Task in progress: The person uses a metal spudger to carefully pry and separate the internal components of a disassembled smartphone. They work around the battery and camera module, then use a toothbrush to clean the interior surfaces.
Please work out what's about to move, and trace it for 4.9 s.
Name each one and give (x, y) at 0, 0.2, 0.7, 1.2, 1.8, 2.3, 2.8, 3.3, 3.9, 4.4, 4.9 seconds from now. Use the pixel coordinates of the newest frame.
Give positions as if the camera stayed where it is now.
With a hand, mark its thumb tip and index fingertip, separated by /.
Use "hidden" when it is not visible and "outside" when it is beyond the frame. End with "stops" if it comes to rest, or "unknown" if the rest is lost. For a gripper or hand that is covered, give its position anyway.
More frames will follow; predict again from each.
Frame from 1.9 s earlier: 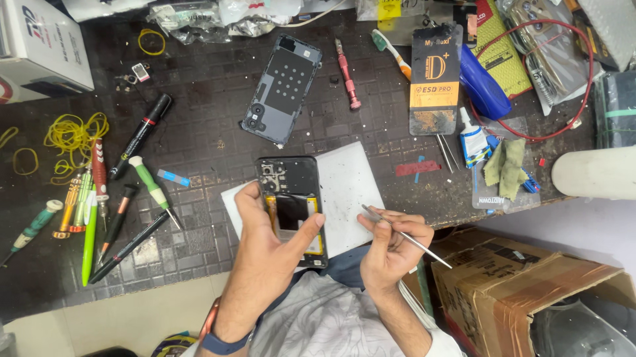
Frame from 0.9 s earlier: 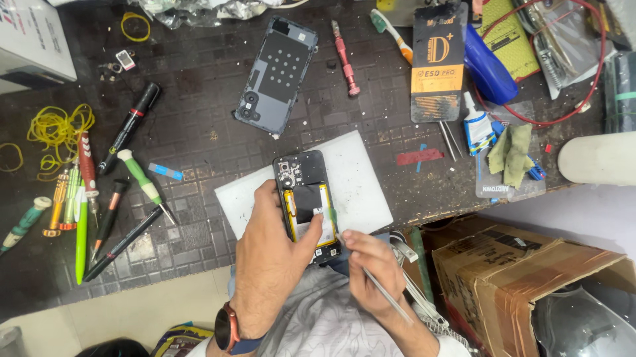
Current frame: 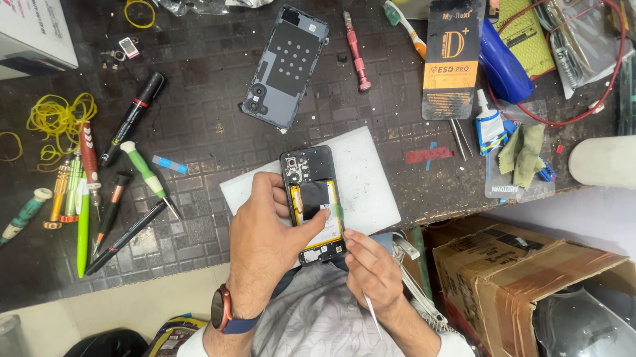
metal tweezers (prying tool): (368, 297) (367, 283) (366, 286) (370, 294) (371, 297) (369, 295) (366, 287) (407, 279) (340, 261) (326, 241) (359, 254)
right hand: (351, 251)/(352, 257) (352, 244)/(353, 249) (351, 249)/(353, 254) (352, 252)/(355, 261) (350, 255)/(355, 265) (352, 255)/(353, 260) (352, 252)/(352, 255) (379, 258)/(387, 257) (347, 253)/(345, 237) (342, 252)/(352, 245) (362, 263)/(366, 264)

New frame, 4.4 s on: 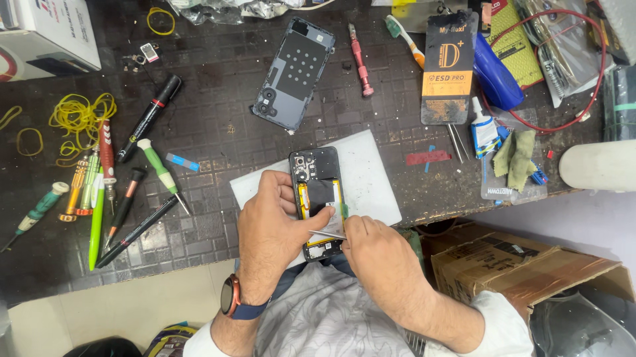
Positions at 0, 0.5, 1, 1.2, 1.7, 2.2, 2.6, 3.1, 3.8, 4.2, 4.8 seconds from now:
opened smartphone with yellow-edged battery: (320, 204) (320, 203) (318, 206) (311, 207) (289, 223) (309, 205) (307, 209) (306, 209) (320, 215) (302, 201) (311, 184)
metal tweezers (prying tool): (332, 235) (363, 248) (398, 225) (397, 225) (401, 233) (403, 232) (402, 230) (424, 236) (408, 216) (424, 212) (415, 229)
left hand: (331, 210)/(293, 186) (330, 211)/(293, 183) (327, 215)/(294, 183) (321, 216)/(292, 188) (281, 223)/(286, 180) (279, 215)/(292, 178) (290, 222)/(270, 208) (283, 221)/(254, 200) (343, 236)/(320, 180) (316, 223)/(311, 200) (323, 190)/(300, 176)
right hand: (347, 246)/(357, 238) (366, 257)/(369, 259) (385, 226)/(402, 198) (381, 224)/(400, 208) (381, 231)/(403, 227) (381, 230)/(403, 226) (384, 233)/(403, 225) (415, 238)/(411, 231) (398, 217)/(402, 211) (434, 215)/(425, 210) (404, 235)/(410, 223)

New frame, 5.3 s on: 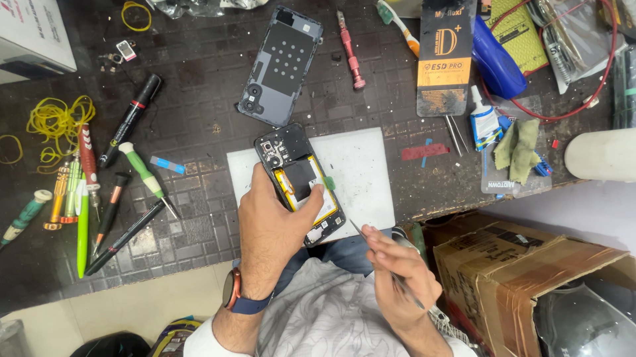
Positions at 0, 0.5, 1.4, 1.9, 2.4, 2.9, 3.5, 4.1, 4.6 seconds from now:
metal tweezers (prying tool): (390, 270) (377, 269) (372, 262) (374, 264) (375, 266) (371, 261) (399, 227) (388, 211) (393, 211)
right hand: (374, 249)/(381, 253) (360, 243)/(365, 252) (353, 230)/(363, 245) (357, 239)/(365, 253) (356, 237)/(366, 250) (353, 233)/(364, 248) (373, 224)/(385, 221) (364, 216)/(367, 214) (368, 214)/(375, 212)

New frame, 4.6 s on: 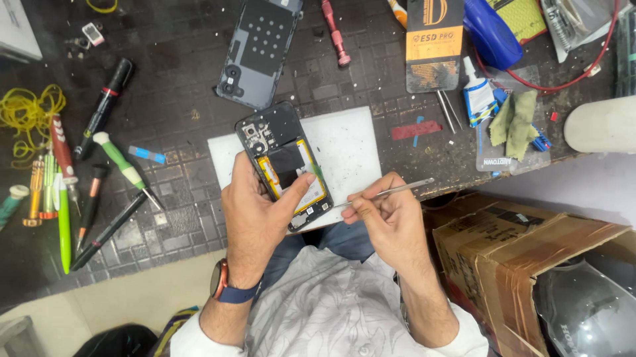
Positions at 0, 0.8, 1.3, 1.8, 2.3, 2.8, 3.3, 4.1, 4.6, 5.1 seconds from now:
opened smartphone with yellow-edged battery: (284, 166) (282, 166) (283, 165) (281, 159) (286, 155) (289, 154) (289, 152) (291, 151) (284, 156) (282, 159)
metal tweezers (prying tool): (384, 193) (366, 197) (392, 218) (420, 201) (410, 196) (402, 196) (393, 200) (397, 199) (402, 196) (401, 193)
left hand: (308, 174)/(277, 155) (306, 173)/(274, 159) (307, 175)/(274, 160) (297, 178)/(276, 151) (298, 175)/(282, 151) (300, 172)/(285, 149) (302, 169)/(286, 145) (302, 169)/(286, 146) (296, 166)/(275, 152) (296, 173)/(270, 153)
right hand: (358, 197)/(365, 195) (329, 213)/(337, 211) (381, 212)/(360, 210) (407, 199)/(399, 192) (393, 191)/(406, 188) (383, 190)/(395, 186) (379, 196)/(390, 192) (379, 193)/(393, 189) (388, 188)/(398, 185) (388, 187)/(399, 183)

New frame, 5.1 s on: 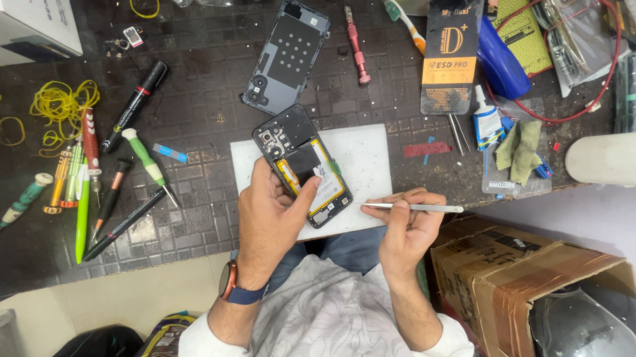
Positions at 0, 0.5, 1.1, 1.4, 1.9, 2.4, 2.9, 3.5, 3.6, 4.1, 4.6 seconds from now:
opened smartphone with yellow-edged battery: (302, 166) (273, 168) (290, 177) (318, 179) (312, 175) stops
metal tweezers (prying tool): (411, 206) (411, 204) (411, 205) (413, 205) (414, 201) (445, 213) (417, 191) (421, 192) (419, 193) (413, 192) (411, 197)
left hand: (314, 180)/(290, 159) (271, 182)/(249, 153) (275, 184)/(258, 158) (304, 188)/(290, 163) (301, 193)/(261, 152) (301, 193)/(269, 156) stops
right hand: (399, 200)/(409, 197) (404, 201)/(411, 196) (404, 202)/(410, 197) (402, 201)/(410, 196) (403, 196)/(412, 192) (428, 204)/(441, 203) (403, 186)/(414, 183) (404, 187)/(414, 186) (403, 188)/(415, 186) (392, 188)/(403, 186) (388, 193)/(400, 189)

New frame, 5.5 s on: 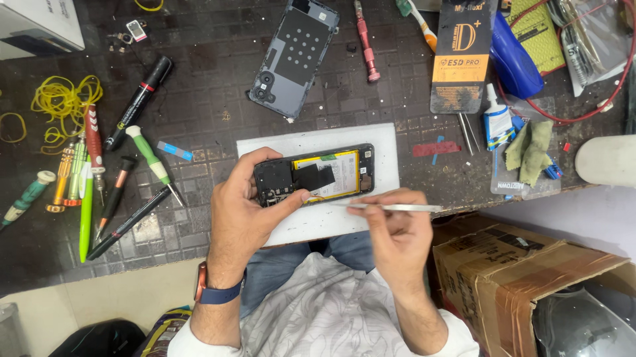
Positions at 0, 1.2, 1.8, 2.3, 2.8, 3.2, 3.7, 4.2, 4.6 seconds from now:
metal tweezers (prying tool): (389, 207) (366, 206) (368, 213) (434, 196) (416, 193) (424, 193) (421, 197) stops
right hand: (371, 208)/(382, 200) (353, 206)/(362, 204) (360, 213)/(367, 210) (417, 194)/(429, 189) (401, 193)/(407, 190) (411, 190)/(420, 189) (404, 193)/(412, 191) (406, 193)/(415, 191) (401, 195)/(410, 192)

